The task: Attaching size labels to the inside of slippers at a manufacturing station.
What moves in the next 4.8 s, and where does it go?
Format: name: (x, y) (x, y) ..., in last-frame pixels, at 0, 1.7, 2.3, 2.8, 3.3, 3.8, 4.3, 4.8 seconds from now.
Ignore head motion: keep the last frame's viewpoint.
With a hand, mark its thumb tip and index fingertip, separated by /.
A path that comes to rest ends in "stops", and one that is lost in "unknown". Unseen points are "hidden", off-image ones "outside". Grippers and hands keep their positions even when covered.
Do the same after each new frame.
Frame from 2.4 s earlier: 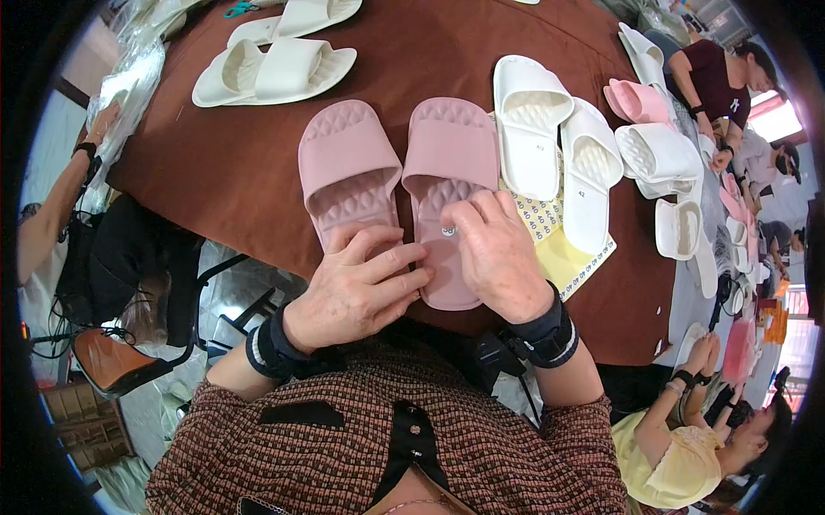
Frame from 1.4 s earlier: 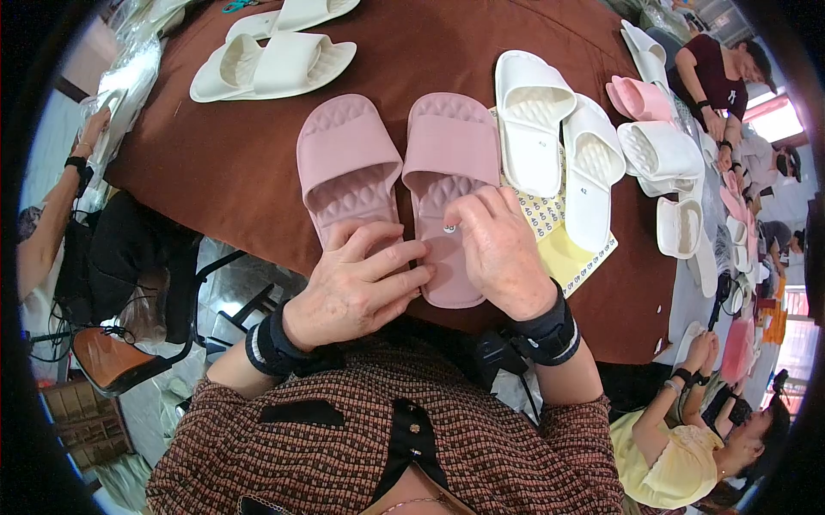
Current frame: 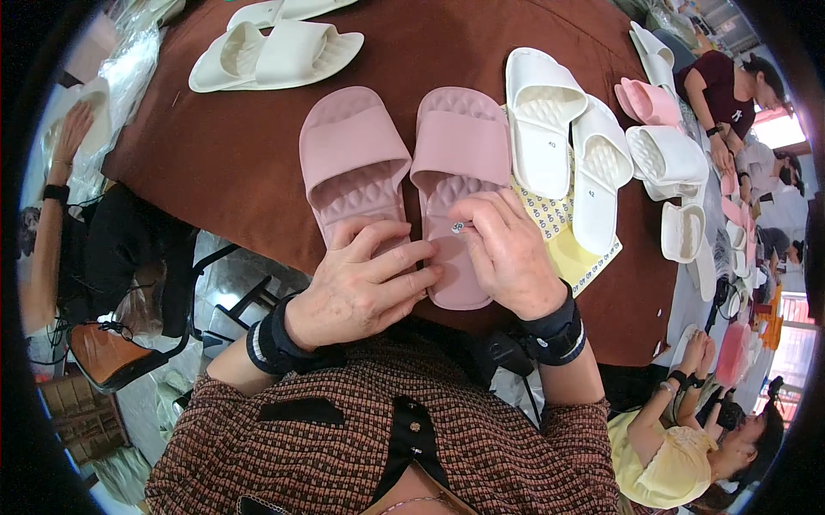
small round size sticker: (458, 227) hidden (458, 230) (475, 238) (492, 247) (481, 250) stops
right hand: (471, 234)/(461, 213) (460, 235)/(445, 210) (467, 234)/(457, 216) (458, 235)/(449, 213) (499, 244)/(494, 228) (492, 247)/(480, 238) (492, 242)/(485, 231) (487, 242)/(482, 230)

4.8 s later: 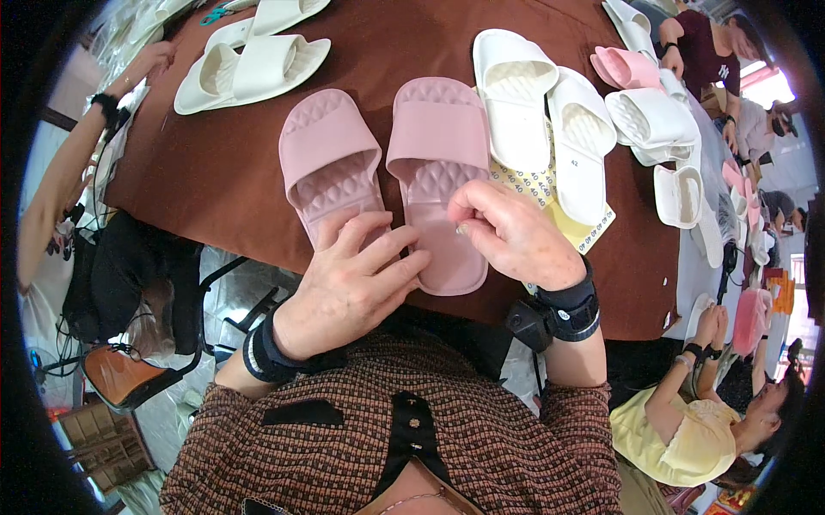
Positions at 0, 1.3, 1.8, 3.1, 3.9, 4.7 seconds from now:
left hand: (401, 283)/(424, 254) (422, 271)/(450, 240) (423, 271)/(453, 241) (425, 270)/(457, 234) (426, 268)/(457, 232) (426, 261)/(453, 231)
right hand: (470, 223)/(463, 211) (467, 205)/(466, 193) (468, 214)/(468, 203) (469, 215)/(468, 206) (463, 215)/(466, 204) (482, 186)/(483, 179)

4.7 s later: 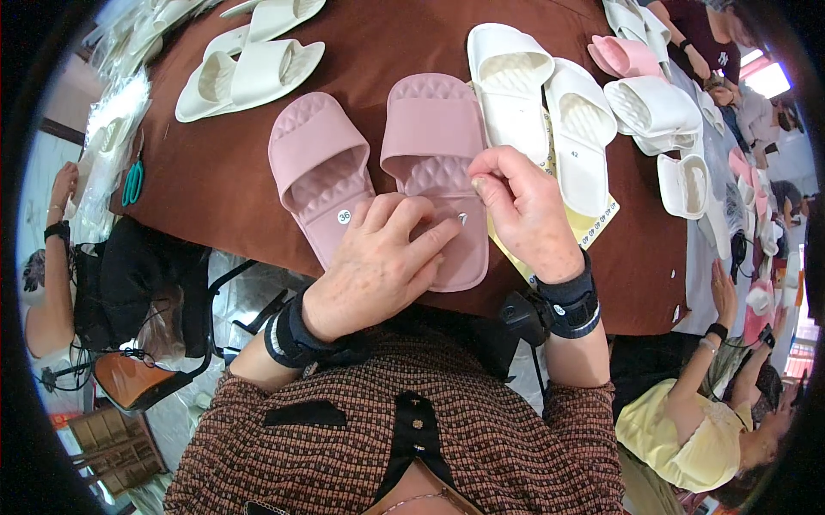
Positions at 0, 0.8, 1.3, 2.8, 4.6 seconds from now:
small round size sticker: (462, 219) (468, 222) hidden (444, 212) (443, 216)
left hand: (426, 258)/(452, 227) (424, 263)/(462, 233) (423, 248)/(447, 215) (404, 253)/(435, 218) (412, 248)/(435, 217)
right hand: (479, 180)/(480, 173) (480, 180)/(479, 172) (477, 183)/(476, 175) (472, 217)/(462, 214) (487, 222)/(477, 220)

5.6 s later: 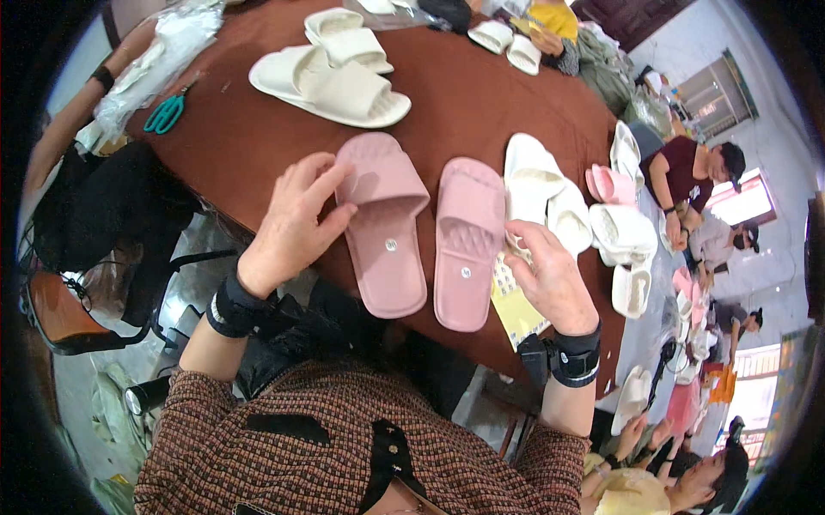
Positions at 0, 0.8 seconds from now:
pink slipper: (468, 243) (502, 233)
small round size sticker: (465, 272) (491, 249)
left hand: (347, 212)/(351, 169) (347, 251)/(337, 188)
right hand: (515, 259)/(511, 227) (525, 236)/(547, 177)

